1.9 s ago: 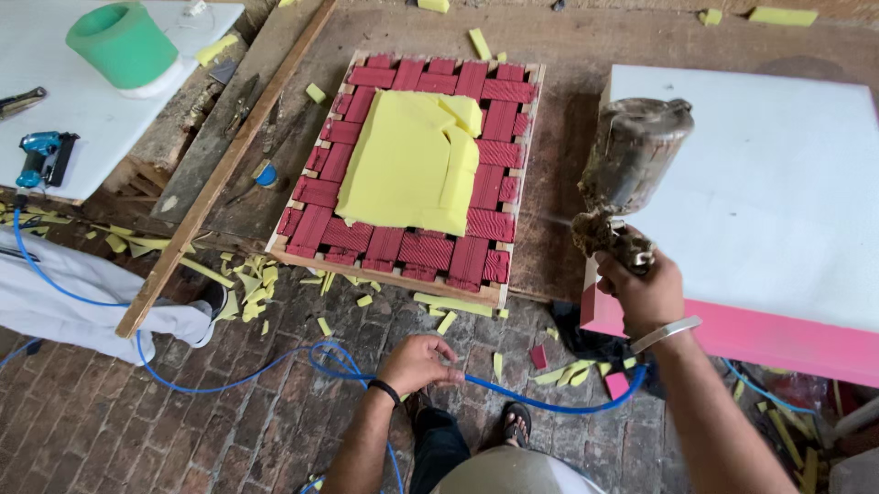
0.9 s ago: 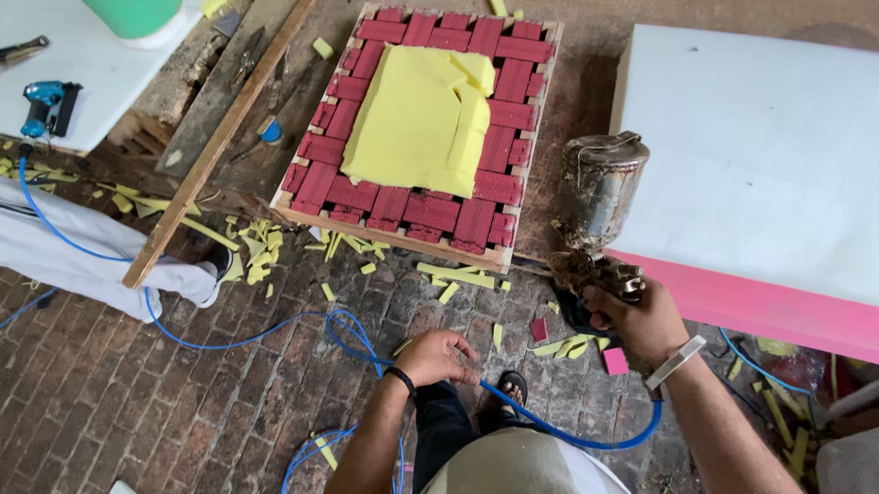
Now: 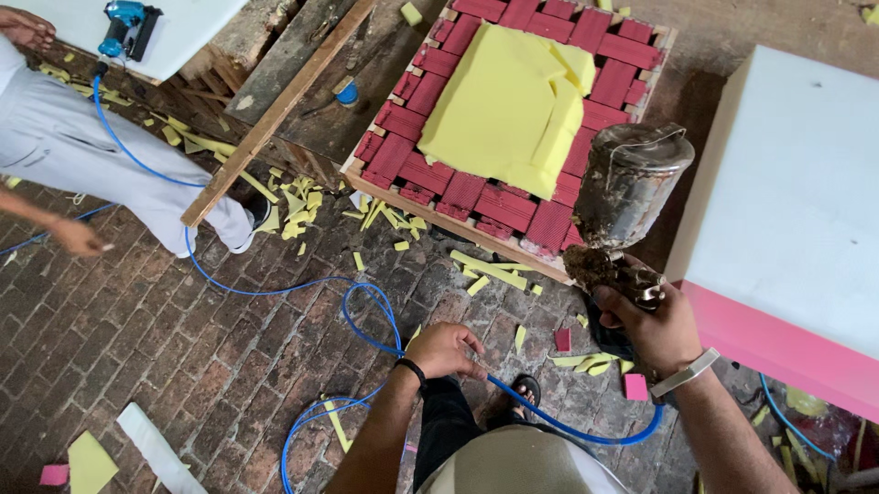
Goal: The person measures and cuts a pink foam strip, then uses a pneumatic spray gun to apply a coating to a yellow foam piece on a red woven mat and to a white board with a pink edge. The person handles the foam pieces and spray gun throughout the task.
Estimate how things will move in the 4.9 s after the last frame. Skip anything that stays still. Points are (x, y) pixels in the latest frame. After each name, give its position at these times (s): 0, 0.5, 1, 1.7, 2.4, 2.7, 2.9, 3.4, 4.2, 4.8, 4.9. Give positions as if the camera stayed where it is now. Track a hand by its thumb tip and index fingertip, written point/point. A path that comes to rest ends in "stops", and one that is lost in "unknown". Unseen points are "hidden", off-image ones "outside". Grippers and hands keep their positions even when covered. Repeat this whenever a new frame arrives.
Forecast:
metal pneumatic spray gun: (618, 226) (567, 202) (523, 179) (454, 128) (397, 82) (392, 76) (397, 52) (410, 34) outside outside outside
blue air hose: (497, 383) (462, 358) (446, 344) (405, 296) (356, 257) (350, 243) (352, 230) (361, 200) (347, 167) (339, 146) (339, 142)
left hand: (482, 379)/(478, 354) (449, 354)/(445, 332) (428, 341)/(424, 321) (388, 292)/(384, 280) (340, 253)/(339, 241) (335, 240)/(335, 227) (335, 222)/(335, 214) (346, 196)/(348, 187) (333, 160)/(338, 154) (326, 138)/(330, 135) (325, 136)/(329, 133)
right hand: (603, 293)/(622, 262) (556, 271)/(565, 261) (516, 241)/(529, 215) (450, 185)/(464, 165) (389, 136)/(408, 118) (386, 126)/(403, 115) (388, 100)/(402, 84) (405, 83)/(415, 72) (408, 44)/(426, 32) (410, 13)/(432, 3) (415, 4)/outside

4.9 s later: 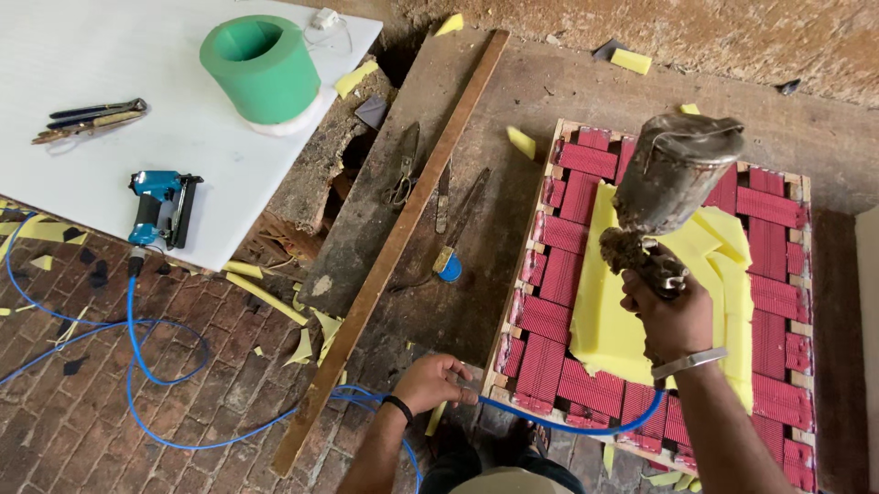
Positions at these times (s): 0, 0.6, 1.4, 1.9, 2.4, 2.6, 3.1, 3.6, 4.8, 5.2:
metal pneumatic spray gun: (659, 213) (718, 171) (732, 214) (672, 305) (668, 365) (709, 329) (805, 229) (694, 366) outside outside
blue air hose: (492, 403) (502, 393) (524, 407) (493, 438) (477, 460) (485, 436) (515, 397) (520, 453) outside outside
left hand: (475, 402)/(466, 382) (486, 391)/(476, 382) (510, 409)/(498, 390) (478, 433)/(474, 406) (467, 446)/(470, 416) (468, 425)/(466, 400) (497, 392)/(487, 377) (509, 436)/(507, 408) (521, 488)/(529, 454) (548, 485)/(552, 448)
right hand: (629, 274)/(642, 250) (672, 235)/(689, 221) (689, 281)/(707, 259) (643, 373)/(657, 348) (624, 436)/(642, 416) (650, 390)/(682, 361) (722, 292)/(761, 265) (658, 440)/(664, 424) outside outside

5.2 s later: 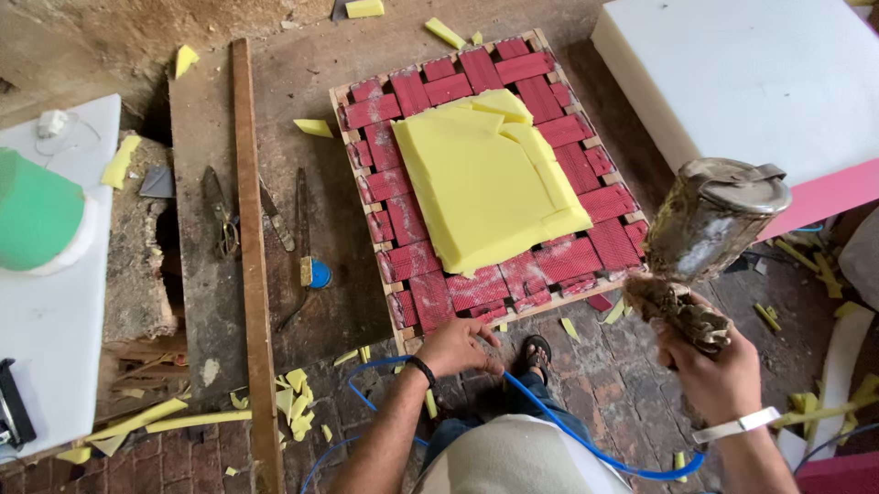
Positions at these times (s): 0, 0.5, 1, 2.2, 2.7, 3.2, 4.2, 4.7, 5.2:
metal pneumatic spray gun: (698, 257) (721, 250) (755, 243) (732, 158) (718, 131) (731, 91) (709, 44) (709, 6) outside
blue air hose: (515, 383) (540, 369) (556, 371) (596, 335) (596, 331) (589, 315) (576, 299) (566, 288) (558, 283)
left hand: (501, 372)/(493, 345) (527, 362)/(519, 340) (544, 366)/(534, 341) (583, 333)/(565, 315) (583, 327)/(562, 315) (577, 313)/(560, 307) (563, 301)/(545, 297) (555, 292)/(539, 292) (548, 285)/(533, 287)
right hand: (661, 328)/(679, 295) (688, 321)/(708, 287) (715, 313)/(738, 280) (719, 224)/(729, 200) (705, 195)/(712, 172) (711, 158)/(720, 129) (688, 115)/(697, 89) (683, 85)/(692, 58) (665, 76)/(675, 49)

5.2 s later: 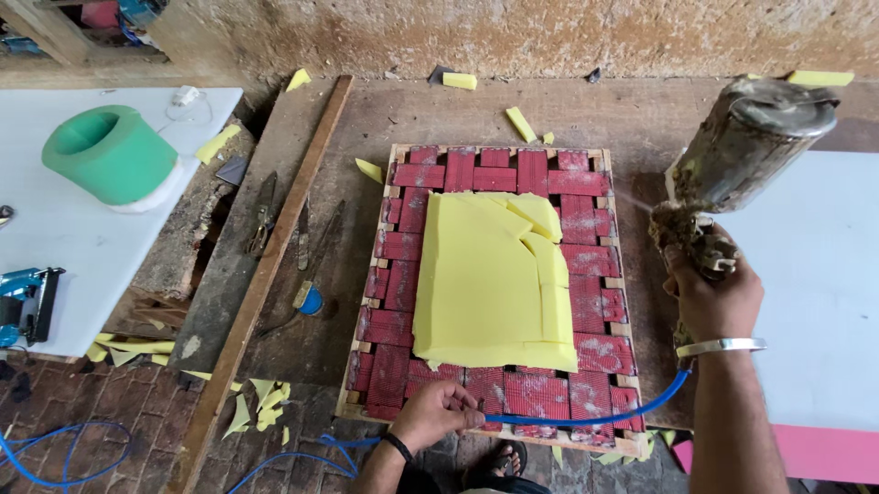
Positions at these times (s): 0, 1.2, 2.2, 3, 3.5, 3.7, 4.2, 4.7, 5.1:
metal pneumatic spray gun: (722, 181) (675, 178) (605, 173) (567, 169) (526, 251) (524, 295) (579, 397) (665, 450) (716, 345)
blue air hose: (497, 419) (471, 417) (454, 421) (442, 423) (430, 444) (418, 461) outside outside outside
left hand: (483, 417)/(473, 409) (454, 416)/(445, 407) (435, 420)/(426, 410) (424, 422)/(418, 411) (412, 435)/(406, 415) (403, 448)/(402, 421) outside/(388, 464) outside/(396, 476) (441, 482)/(439, 457)
right hand: (673, 254)/(698, 229) (622, 252)/(641, 225) (573, 245)/(588, 229) (545, 246)/(558, 223) (520, 323)/(538, 290) (514, 373)/(523, 349) (533, 480)/(566, 442) outside/(618, 474) (652, 404)/(663, 391)

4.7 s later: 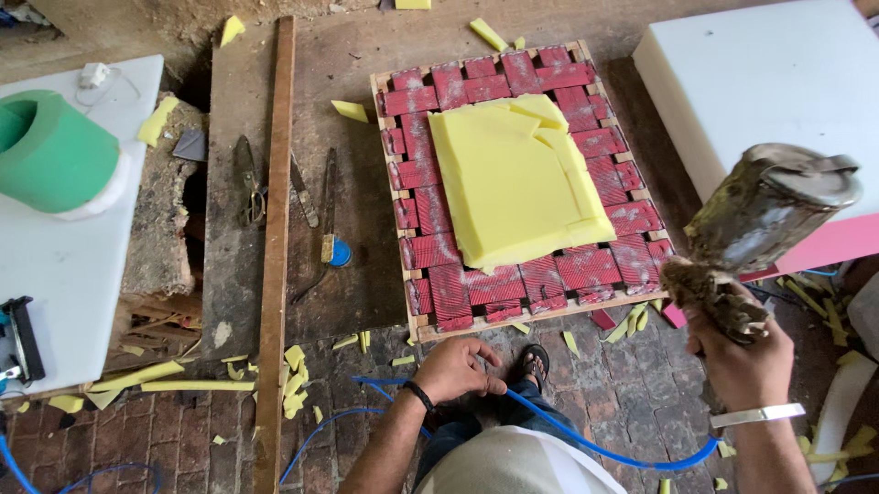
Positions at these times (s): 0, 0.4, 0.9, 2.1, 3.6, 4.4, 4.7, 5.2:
metal pneumatic spray gun: (744, 244) (751, 162) (688, 40) (520, 112) (663, 133) (698, 135) (724, 74) (691, 155)
blue air hose: (516, 398) (553, 365) (572, 331) (496, 360) (551, 346) (588, 342) (577, 328) (586, 340)
left hand: (504, 392)/(496, 369) (538, 359)/(526, 344) (559, 337)/(551, 333) (482, 364)/(469, 350) (538, 343)/(521, 330) (568, 336)/(555, 323) (562, 328)/(547, 319) (569, 333)/(554, 318)
right hand: (690, 307)/(704, 283) (708, 228)/(712, 217) (667, 112)/(671, 103) (536, 177)/(541, 170) (651, 203)/(652, 177) (692, 205)/(692, 178) (698, 149)/(704, 131) (690, 220)/(690, 200)

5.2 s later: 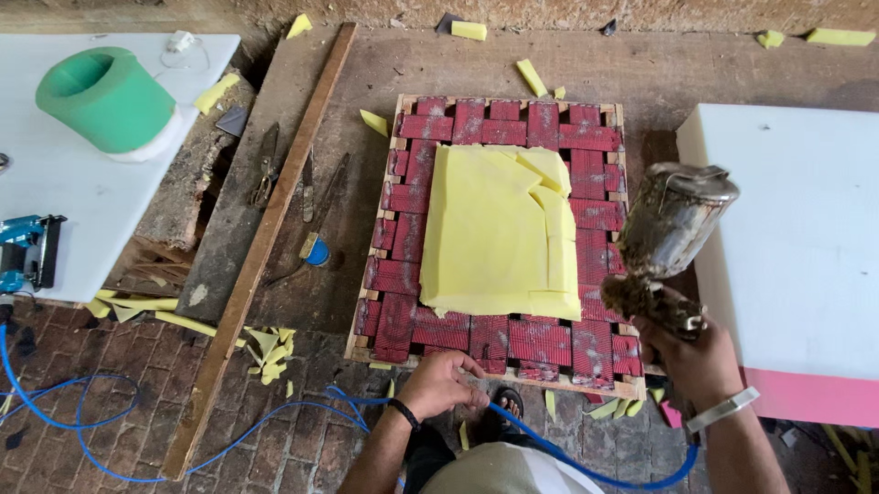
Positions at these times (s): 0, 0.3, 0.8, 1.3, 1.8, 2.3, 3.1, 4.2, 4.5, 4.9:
metal pneumatic spray gun: (663, 254) (614, 260) (538, 246) (582, 219) (598, 260) (647, 293) outside outside outside outside
blue air hose: (500, 412) (486, 423) (452, 428) (445, 413) (482, 426) (531, 483) outside outside outside outside
left hand: (484, 399)/(479, 379) (471, 408)/(466, 387) (433, 418)/(428, 396) (426, 407)/(422, 389) (461, 414)/(458, 393) (514, 471)/(503, 445) outside (827, 461)/(840, 397) (871, 489)/(857, 415) outside
right hand: (640, 323)/(653, 301) (599, 327)/(607, 300) (535, 316)/(541, 300) (551, 297)/(577, 258) (585, 331)/(601, 299) (640, 367)/(641, 334) outside outside outside outside

